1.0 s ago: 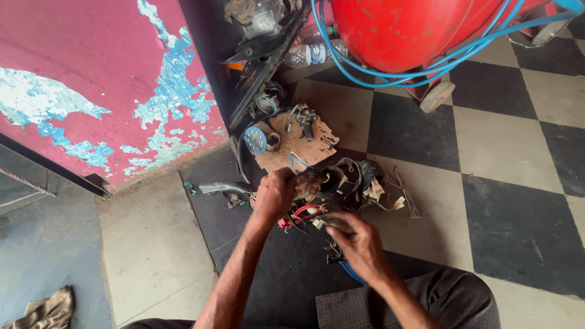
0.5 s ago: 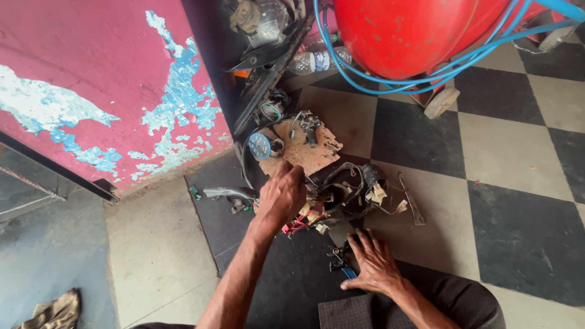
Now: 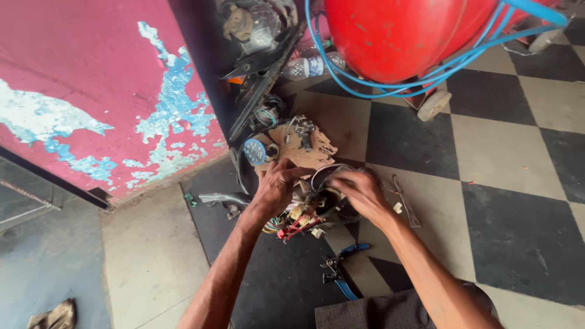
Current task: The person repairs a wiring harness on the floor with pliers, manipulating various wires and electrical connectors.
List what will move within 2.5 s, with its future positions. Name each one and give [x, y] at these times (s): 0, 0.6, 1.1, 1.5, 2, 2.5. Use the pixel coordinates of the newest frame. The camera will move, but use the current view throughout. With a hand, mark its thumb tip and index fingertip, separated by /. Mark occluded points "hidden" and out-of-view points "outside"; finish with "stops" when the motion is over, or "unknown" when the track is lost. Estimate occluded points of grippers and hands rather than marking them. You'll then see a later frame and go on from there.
tangled wiring harness with connectors: [311, 207] [305, 209] [301, 200] [300, 203] [305, 205] [320, 205]
left hand: [300, 187]/[311, 175] [310, 159]/[301, 164] [267, 171]/[270, 177] [290, 174]/[284, 159] [303, 179]/[301, 165] [362, 156]/[368, 154]
right hand: [334, 182]/[331, 180] [300, 192]/[297, 180] [316, 162]/[315, 160] [303, 165]/[302, 153] [305, 171]/[302, 160] [354, 236]/[359, 225]

